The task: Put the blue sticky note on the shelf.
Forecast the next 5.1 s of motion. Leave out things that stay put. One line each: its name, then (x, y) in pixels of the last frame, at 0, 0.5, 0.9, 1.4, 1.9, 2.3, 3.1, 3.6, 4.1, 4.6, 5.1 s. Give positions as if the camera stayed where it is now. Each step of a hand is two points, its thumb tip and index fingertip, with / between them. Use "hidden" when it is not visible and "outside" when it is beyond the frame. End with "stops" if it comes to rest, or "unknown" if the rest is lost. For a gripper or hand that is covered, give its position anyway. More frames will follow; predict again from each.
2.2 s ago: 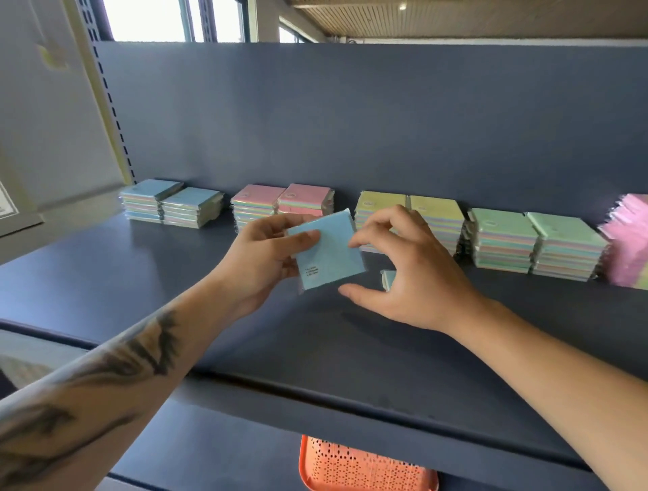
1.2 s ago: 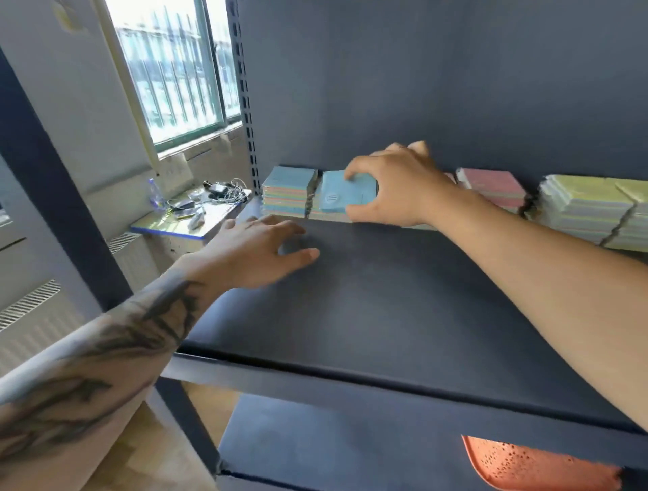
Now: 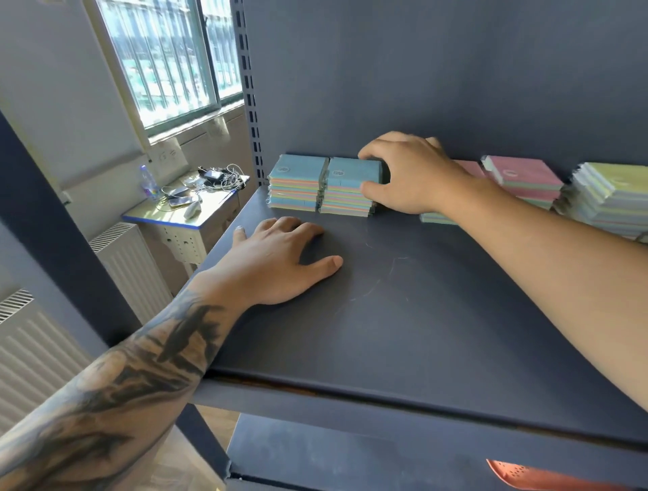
blue sticky note pack: outside outside outside outside (640, 294) (397, 208) (348, 167) (349, 166) (355, 166) (355, 166) hidden
left hand: (341, 255)/(324, 230) (548, 296)/(487, 266) outside outside (601, 346)/(507, 240) (344, 301)/(321, 252) (329, 285)/(312, 243) (327, 286)/(311, 245) (337, 289)/(315, 248) outside unknown
right hand: (364, 185)/(360, 159) (622, 242)/(600, 209) outside outside (625, 323)/(578, 263) (385, 230)/(388, 189) (342, 180)/(347, 162) (347, 180)/(351, 162) (381, 202)/(369, 159) outside unknown

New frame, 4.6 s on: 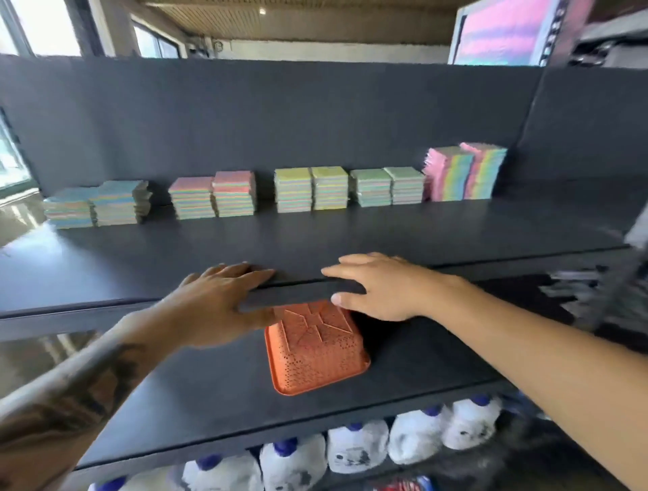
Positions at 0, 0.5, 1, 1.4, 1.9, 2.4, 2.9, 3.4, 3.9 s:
left hand: (284, 308)/(275, 265) outside outside outside outside outside outside outside outside
right hand: (332, 295)/(322, 266) outside outside outside outside outside outside outside outside

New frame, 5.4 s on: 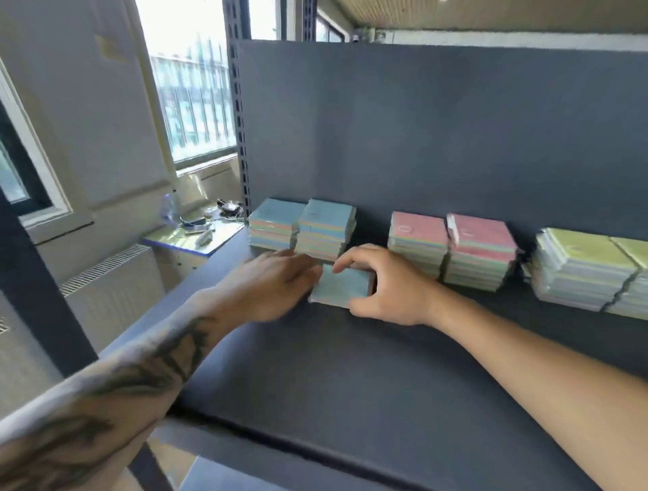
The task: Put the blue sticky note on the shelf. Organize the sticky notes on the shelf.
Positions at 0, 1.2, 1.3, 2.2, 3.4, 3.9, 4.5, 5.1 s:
blue sticky note pack: (342, 286) (324, 295) (322, 293) (268, 207) (280, 206) stops
left hand: (316, 267)/(316, 270) (294, 284)/(299, 290) (275, 283)/(276, 277) (268, 292)/(268, 268) (292, 239)/(291, 201) (289, 247)/(291, 201) (287, 247)/(290, 200) (286, 249)/(293, 193)
right hand: (350, 309)/(333, 277) (316, 316)/(318, 287) (315, 315)/(316, 280) (267, 215)/(269, 205) (312, 241)/(325, 201) (309, 243)/(323, 199) (310, 248)/(322, 198) (307, 225)/(319, 190)

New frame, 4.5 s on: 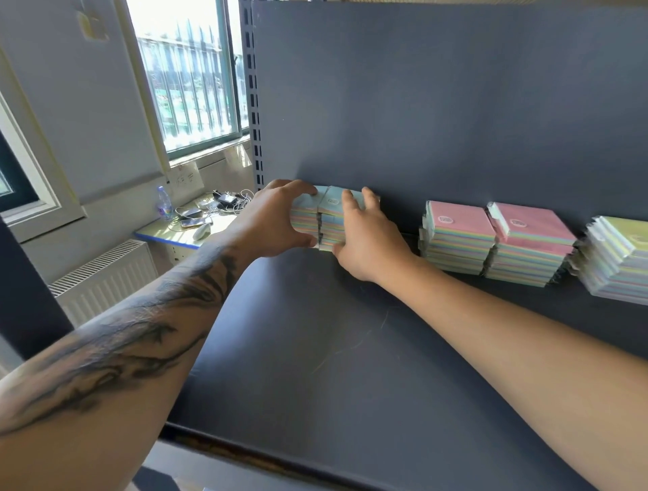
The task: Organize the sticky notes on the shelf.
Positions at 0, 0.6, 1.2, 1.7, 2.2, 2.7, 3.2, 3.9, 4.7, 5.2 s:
left hand: (312, 243)/(313, 190) (313, 246)/(318, 182) (470, 249)/(466, 192) (490, 262)/(482, 210) (484, 262)/(476, 214) (489, 260)/(480, 210) (490, 261)/(487, 202) (490, 277)/(473, 201) (532, 269)/(512, 201) (604, 285)/(590, 216)
right hand: (338, 244)/(349, 188) (338, 219)/(349, 178) (520, 222)/(511, 198) (515, 253)/(525, 206) (505, 256)/(520, 199) (502, 248)/(517, 199) (504, 250)/(514, 196) (522, 277)/(539, 204) (547, 286)/(583, 213) outside

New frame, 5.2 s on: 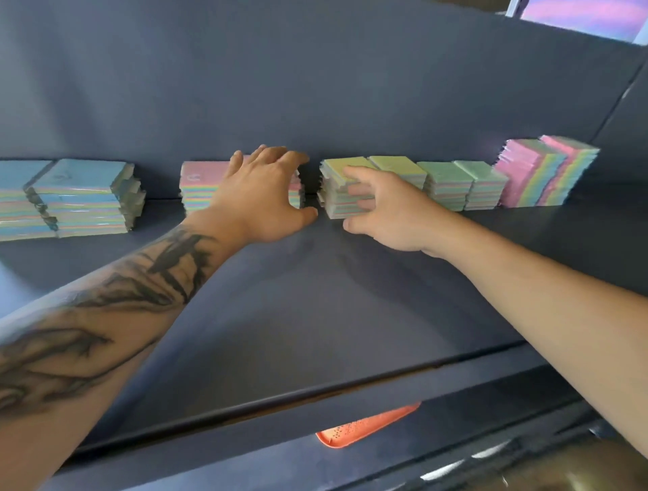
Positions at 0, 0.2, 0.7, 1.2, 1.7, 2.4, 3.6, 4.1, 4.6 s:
left hand: (314, 207)/(302, 154) (330, 203)/(315, 154) (368, 189)/(345, 157) (365, 181)/(341, 158) (363, 201)/(339, 157) (363, 210)/(343, 159) (443, 191)/(421, 151) (463, 205)/(449, 161) (456, 208)/(440, 164)
right hand: (348, 224)/(344, 164) (376, 206)/(372, 155) (397, 197)/(391, 164) (379, 199)/(375, 164) (386, 211)/(378, 156) (388, 213)/(381, 160) (469, 197)/(462, 144) (496, 207)/(485, 168) (488, 205)/(478, 168)

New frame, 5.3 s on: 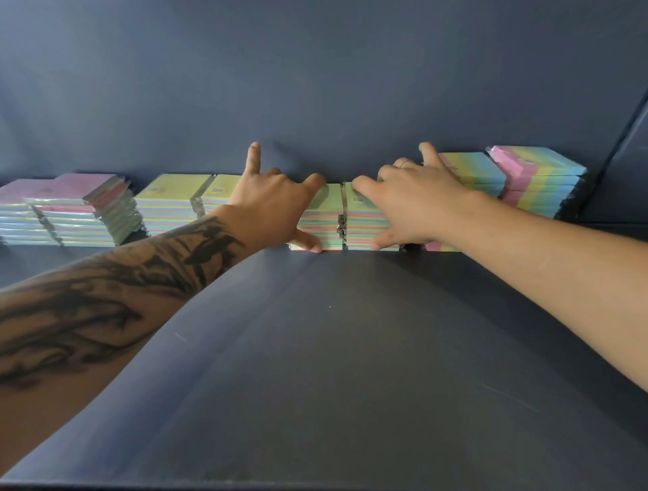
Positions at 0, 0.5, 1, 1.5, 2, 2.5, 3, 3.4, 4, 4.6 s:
left hand: (319, 249)/(309, 184) (327, 247)/(308, 189) (322, 250)/(310, 187) (320, 245)/(315, 182) (321, 244)/(313, 182) (311, 247)/(313, 182) (312, 247)/(314, 183) (321, 246)/(323, 178) (444, 207)/(424, 148) (490, 222)/(477, 155)
right hand: (372, 248)/(369, 193) (374, 247)/(373, 193) (372, 247)/(370, 190) (374, 249)/(370, 186) (374, 245)/(366, 179) (415, 224)/(360, 167) (416, 225)/(363, 170) (405, 236)/(376, 181) (529, 201)/(517, 131) (524, 219)/(508, 148)

